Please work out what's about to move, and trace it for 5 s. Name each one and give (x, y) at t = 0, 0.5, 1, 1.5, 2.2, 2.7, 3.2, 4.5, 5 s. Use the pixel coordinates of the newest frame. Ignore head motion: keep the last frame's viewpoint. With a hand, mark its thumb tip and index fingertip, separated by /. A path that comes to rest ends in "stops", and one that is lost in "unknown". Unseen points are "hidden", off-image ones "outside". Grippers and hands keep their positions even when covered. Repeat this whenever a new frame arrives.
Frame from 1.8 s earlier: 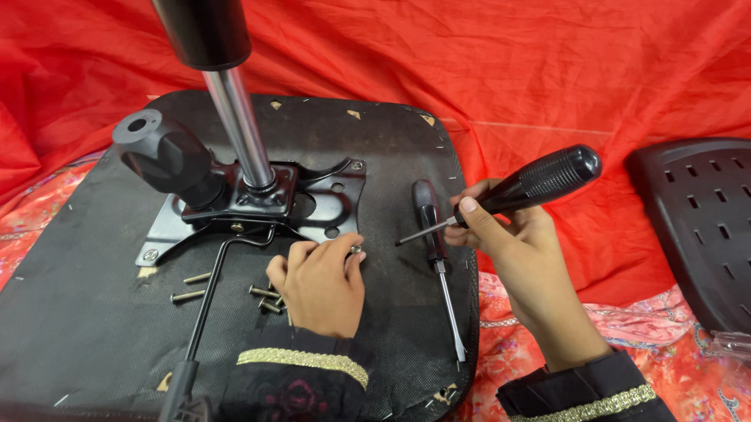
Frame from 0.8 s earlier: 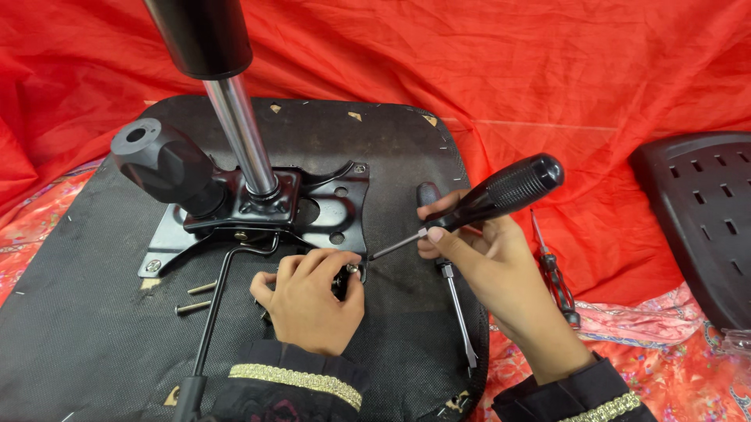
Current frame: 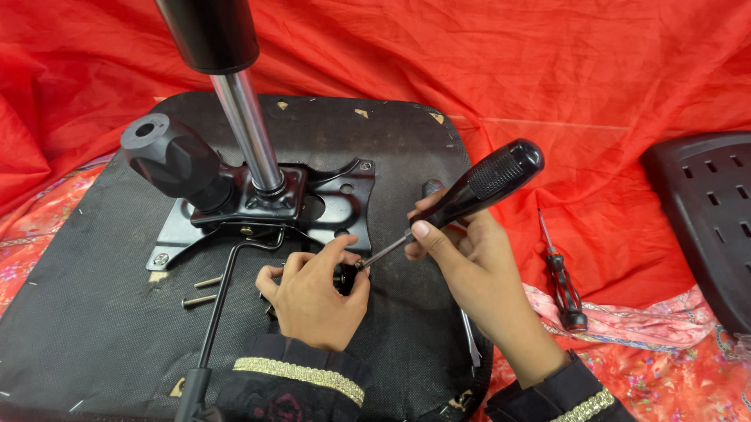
black ribbed-handle screwdriver: (455, 204) (445, 199) (384, 196) (384, 188) (368, 178) (385, 188) (388, 193) (368, 187) (354, 182)
left hand: (364, 273)/(353, 240) (366, 275)/(355, 244) (367, 279)/(362, 251) (372, 280)/(358, 273) (367, 278)/(361, 270) (367, 272)/(353, 270) (374, 269)/(349, 258) (375, 220)/(345, 175) (387, 204)/(332, 159)
right hand: (419, 229)/(424, 208) (410, 225)/(416, 202) (366, 233)/(373, 176) (364, 220)/(364, 175) (352, 218)/(350, 178) (348, 222)/(356, 215) (338, 225)/(361, 204) (336, 239)/(347, 184) (355, 230)/(357, 206)

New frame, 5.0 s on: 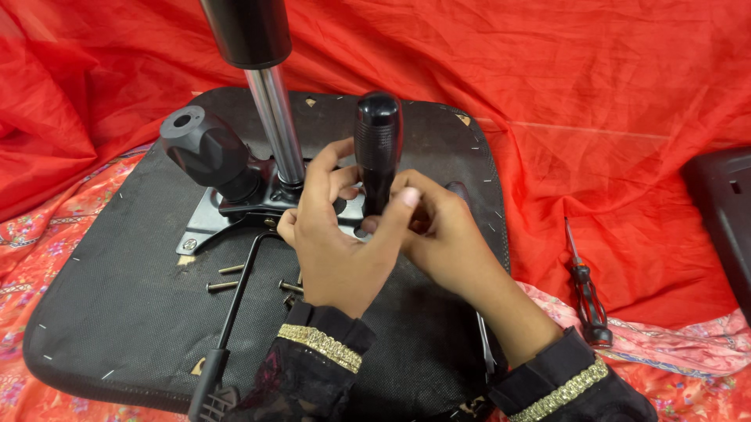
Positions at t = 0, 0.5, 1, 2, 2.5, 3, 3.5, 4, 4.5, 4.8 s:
black ribbed-handle screwdriver: (378, 179) (377, 185) (378, 180) (394, 183) (399, 187) (391, 189) (390, 184) (391, 187) (395, 185) (400, 188)
left hand: (409, 202)/(358, 155) (414, 201)/(380, 179) (417, 200)/(373, 164) (423, 205)/(376, 172) (425, 207)/(384, 173) (423, 204)/(393, 183) (417, 199)/(381, 174) (422, 200)/(393, 182) (422, 204)/(391, 174) (424, 206)/(390, 177)
right hand: (376, 226)/(379, 203) (374, 229)/(381, 206) (382, 229)/(382, 200) (380, 224)/(395, 201) (382, 232)/(382, 183) (386, 232)/(395, 205) (386, 229)/(393, 205) (386, 237)/(386, 202) (391, 239)/(380, 188) (385, 232)/(388, 193)

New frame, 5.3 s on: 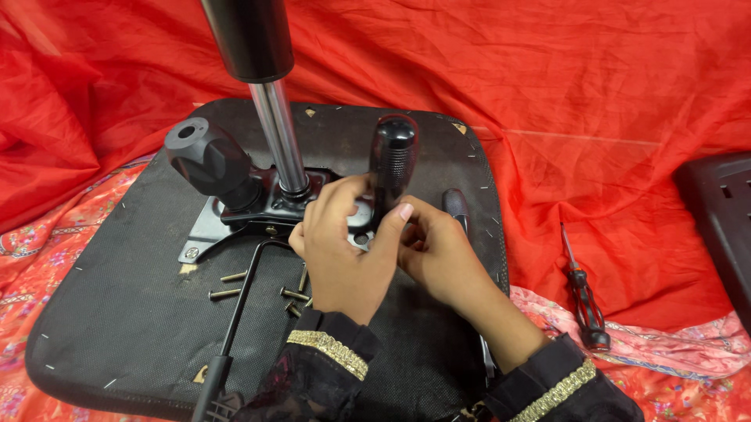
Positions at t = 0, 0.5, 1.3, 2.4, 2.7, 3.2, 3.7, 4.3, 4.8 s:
black ribbed-handle screwdriver: (388, 191) (361, 209) (385, 191) (393, 185) (391, 189) (388, 187) (392, 189) (395, 187) (384, 188)
left hand: (407, 210)/(378, 179) (397, 210)/(379, 190) (402, 214)/(370, 197) (395, 221)/(379, 187) (413, 228)/(384, 187) (403, 228)/(376, 194) (396, 225)/(379, 192) (389, 217)/(383, 185) (366, 287)/(363, 249)
right hand: (389, 246)/(386, 226) (384, 252)/(383, 237) (385, 251)/(378, 221) (378, 241)/(374, 223) (382, 242)/(381, 230) (386, 245)/(382, 239) (383, 248)/(373, 233) (380, 247)/(369, 222) (375, 245)/(380, 238)

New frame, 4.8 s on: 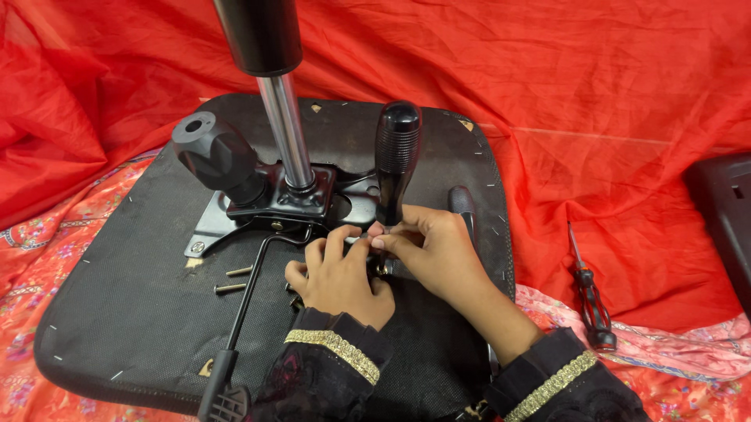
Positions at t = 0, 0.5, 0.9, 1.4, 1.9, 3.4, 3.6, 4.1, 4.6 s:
black ribbed-handle screwdriver: (392, 185) (403, 181) (414, 178) (383, 191) (385, 185) (471, 232) (476, 227) (492, 208) (487, 180)
metal screw: hidden hidden hidden hidden hidden (334, 316) (327, 309) (353, 227) (382, 170)
left hand: (372, 284)/(369, 247) (380, 269)/(373, 261) (381, 268)/(376, 263) (383, 273)/(374, 264) (353, 286)/(354, 250) (336, 319)/(333, 310) (331, 308)/(331, 295) (367, 228)/(360, 215) (371, 168)/(373, 170)
right hand: (382, 242)/(387, 235) (382, 239)/(384, 224) (383, 230)/(381, 201) (377, 226)/(362, 194) (367, 216)/(379, 194) (445, 227)/(451, 228) (455, 220)/(458, 220) (488, 189)/(478, 199) (472, 174)/(471, 175)

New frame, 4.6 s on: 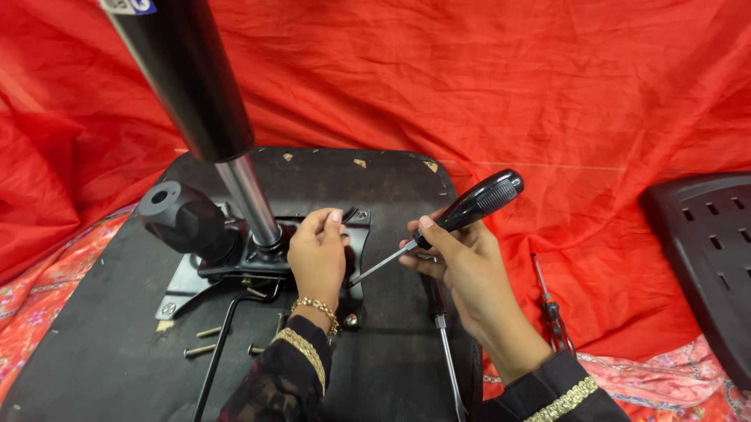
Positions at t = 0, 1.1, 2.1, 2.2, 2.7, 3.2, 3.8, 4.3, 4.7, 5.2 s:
black ribbed-handle screwdriver: (444, 225) (450, 189) (451, 191) (450, 189) (448, 189) (446, 179) (447, 173) (427, 170) (426, 164) (415, 158)
metal screw: (349, 216) (360, 218) (364, 219) (363, 217) stops
left hand: (337, 215)/(340, 215) (359, 207)/(356, 206) (357, 214)/(359, 212) (362, 216)/(362, 213) (363, 207)/(360, 206) (362, 210)/(362, 204) (362, 215)/(365, 209) (370, 216)/(365, 211) stops
right hand: (428, 220)/(428, 221) (441, 185)/(441, 186) (440, 186)/(441, 186) (441, 185)/(441, 185) (438, 186)/(439, 188) (435, 179)/(440, 174) (434, 173)/(442, 166) (412, 175)/(418, 164) (411, 171)/(415, 161) (396, 169)/(406, 148)

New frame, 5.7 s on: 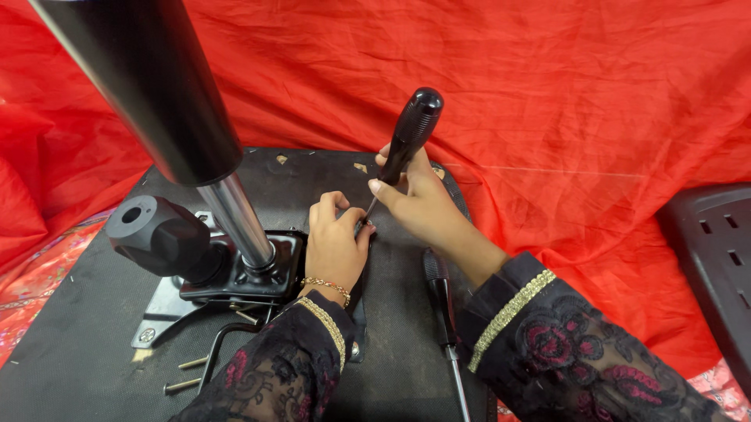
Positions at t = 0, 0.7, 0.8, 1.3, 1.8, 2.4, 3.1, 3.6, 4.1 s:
black ribbed-handle screwdriver: (398, 157) (378, 156) (374, 153) (363, 148) (360, 152) (378, 156) (392, 155) (403, 157) (384, 152)
right hand: (373, 185)/(383, 157) (364, 187)/(364, 159) (363, 188)/(363, 160) (349, 185)/(357, 172) (356, 195)/(354, 188) (362, 201)/(361, 186) (362, 209)/(374, 205) (372, 201)/(374, 199) (358, 204)/(381, 201)

